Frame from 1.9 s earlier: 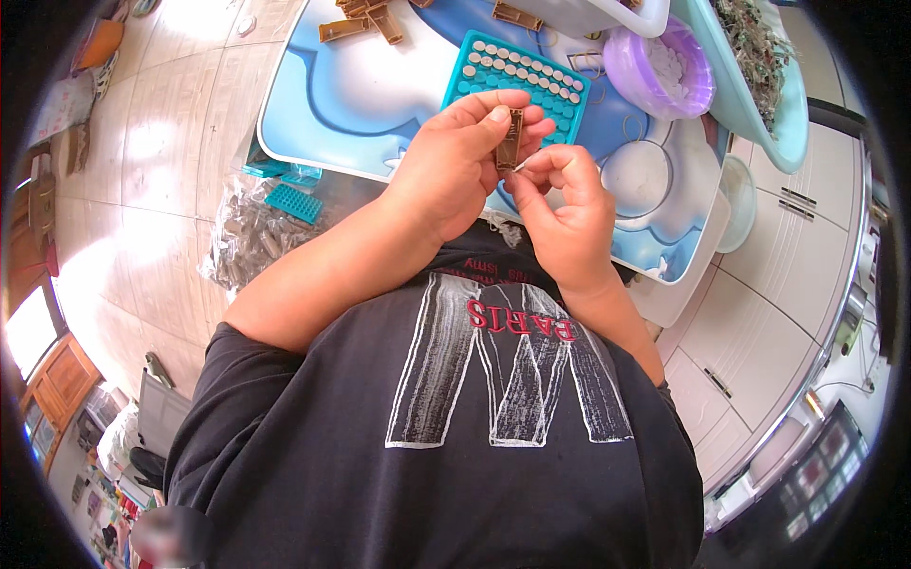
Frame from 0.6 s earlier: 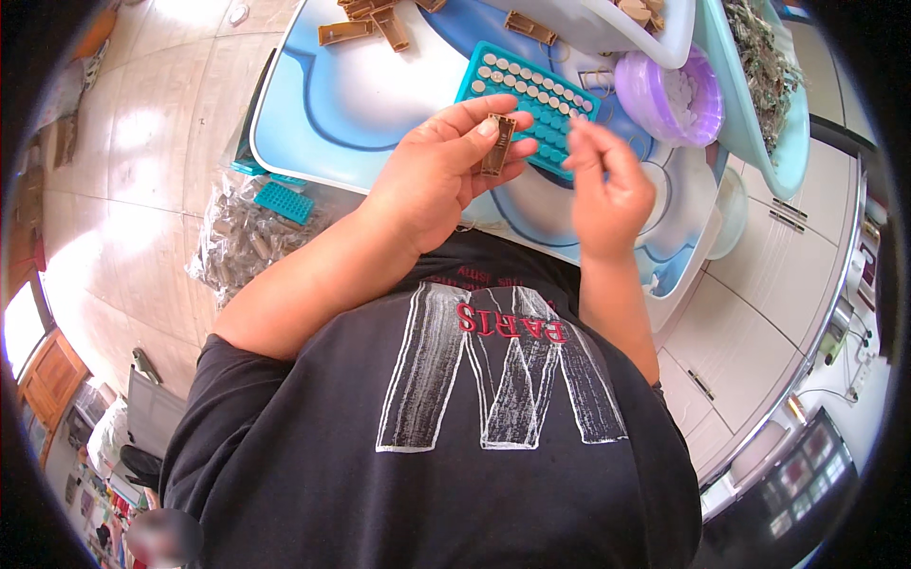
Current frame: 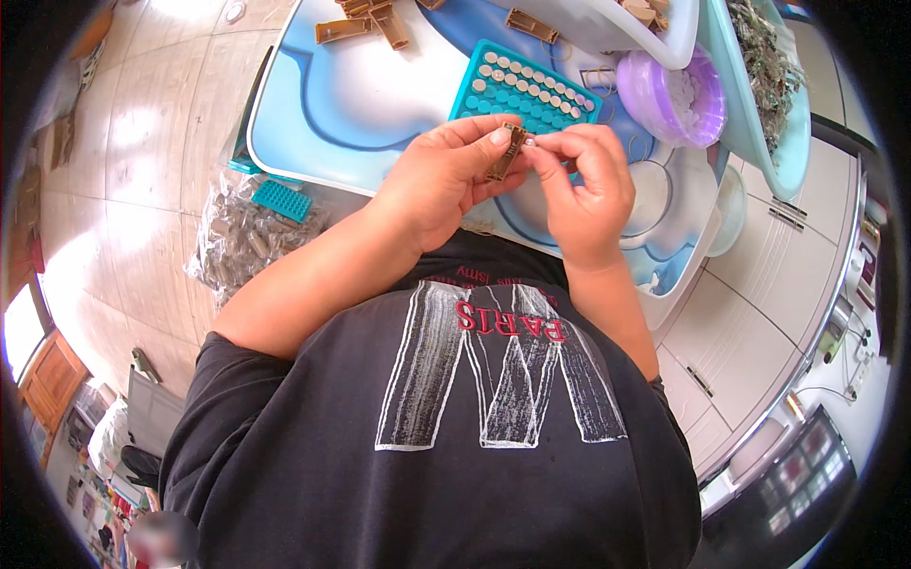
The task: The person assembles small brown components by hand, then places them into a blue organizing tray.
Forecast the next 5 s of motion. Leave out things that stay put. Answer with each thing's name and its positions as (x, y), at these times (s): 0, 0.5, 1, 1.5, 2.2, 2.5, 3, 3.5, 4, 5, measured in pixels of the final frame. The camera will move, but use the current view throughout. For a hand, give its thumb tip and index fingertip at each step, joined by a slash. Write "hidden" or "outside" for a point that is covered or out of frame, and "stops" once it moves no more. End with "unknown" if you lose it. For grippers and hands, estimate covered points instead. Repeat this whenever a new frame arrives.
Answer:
brown plastic battery housing with LED wire: (505, 152) (506, 152) (507, 151) (506, 152) (505, 153) (504, 155) (495, 145) (467, 150) (490, 163) (521, 175)
brown plastic housing cover: (390, 27) (390, 27) (390, 27) (390, 27) (390, 27) (390, 27) (390, 27) (390, 20) (608, 144) (608, 160)
silver button battery: hidden (570, 117) (536, 132) (515, 138) hidden hidden hidden hidden hidden hidden
silver button battery: hidden hidden hidden (555, 117) (524, 133) (520, 135) hidden hidden hidden hidden
left hand: (502, 130)/(520, 127) (503, 131)/(523, 129) (500, 128)/(522, 128) (502, 129)/(525, 129) (502, 129)/(525, 131) (503, 132)/(523, 131) (497, 117)/(519, 118) (466, 122)/(488, 135) (498, 130)/(517, 132) (531, 145)/(545, 147)
right hand: (535, 147)/(549, 143) (558, 133)/(566, 124) (544, 138)/(557, 134) (544, 137)/(550, 126) (530, 141)/(541, 137) (529, 145)/(538, 141) (519, 149)/(520, 129) (384, 44)/(413, 2) (589, 152)/(605, 118) (607, 170)/(613, 154)

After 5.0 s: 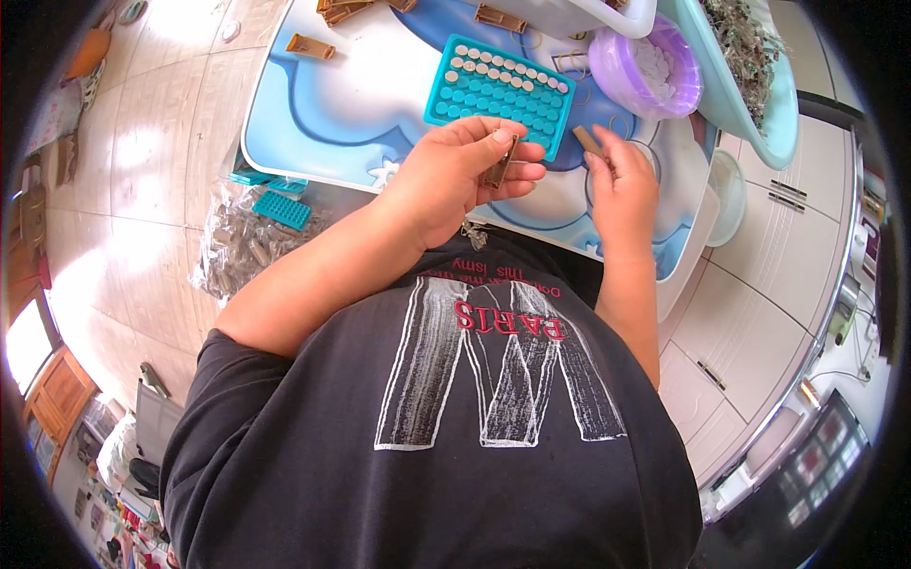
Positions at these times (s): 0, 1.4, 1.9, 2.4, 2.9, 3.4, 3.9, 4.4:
brown plastic battery housing with LED wire: (500, 159) (503, 163) (501, 164) (517, 150) (529, 166) (521, 133) (520, 130) (511, 150)
brown plastic housing cover: (589, 142) (530, 169) (513, 167) (522, 151) (533, 165) (523, 133) (522, 129) (513, 150)
left hand: (506, 129)/(523, 132) (491, 115)/(523, 132) (495, 110)/(541, 138) (535, 163)/(546, 134) (533, 182)/(533, 90) (530, 134)/(544, 96) (523, 122)/(532, 92) (519, 130)/(526, 109)
right hand: (591, 153)/(595, 137) (522, 201)/(563, 115) (513, 198)/(538, 111) (511, 191)/(538, 110) (539, 174)/(547, 132) (556, 156)/(567, 148) (515, 163)/(528, 171) (655, 55)/(653, 41)

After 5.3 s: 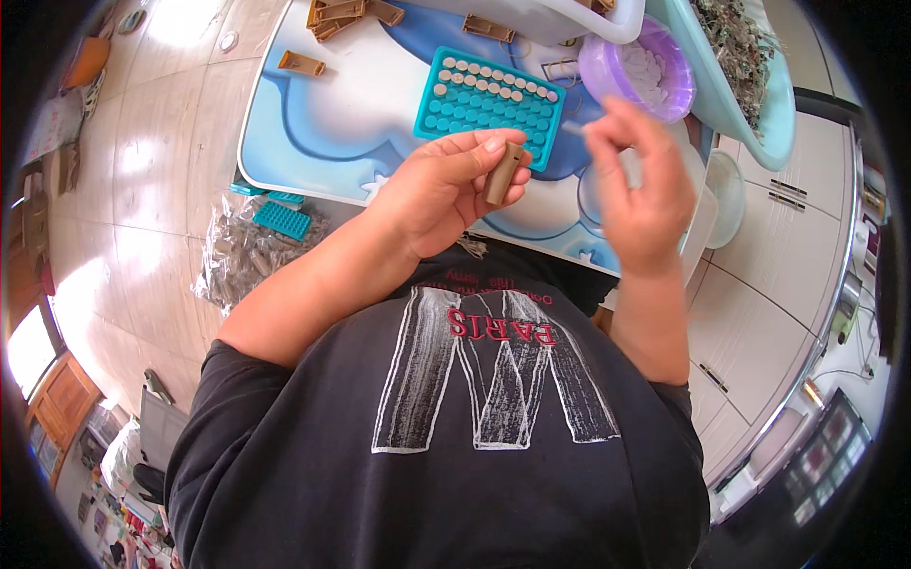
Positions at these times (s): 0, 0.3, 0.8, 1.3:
small clear plastic tab: (574, 128) (534, 167) stops
left hand: (493, 134)/(520, 137) (502, 142)/(526, 147) (510, 142)/(530, 158) (512, 145)/(536, 151)
right hand: (602, 129)/(612, 97) (551, 176)/(560, 144) (541, 179)/(548, 153) (540, 178)/(549, 169)

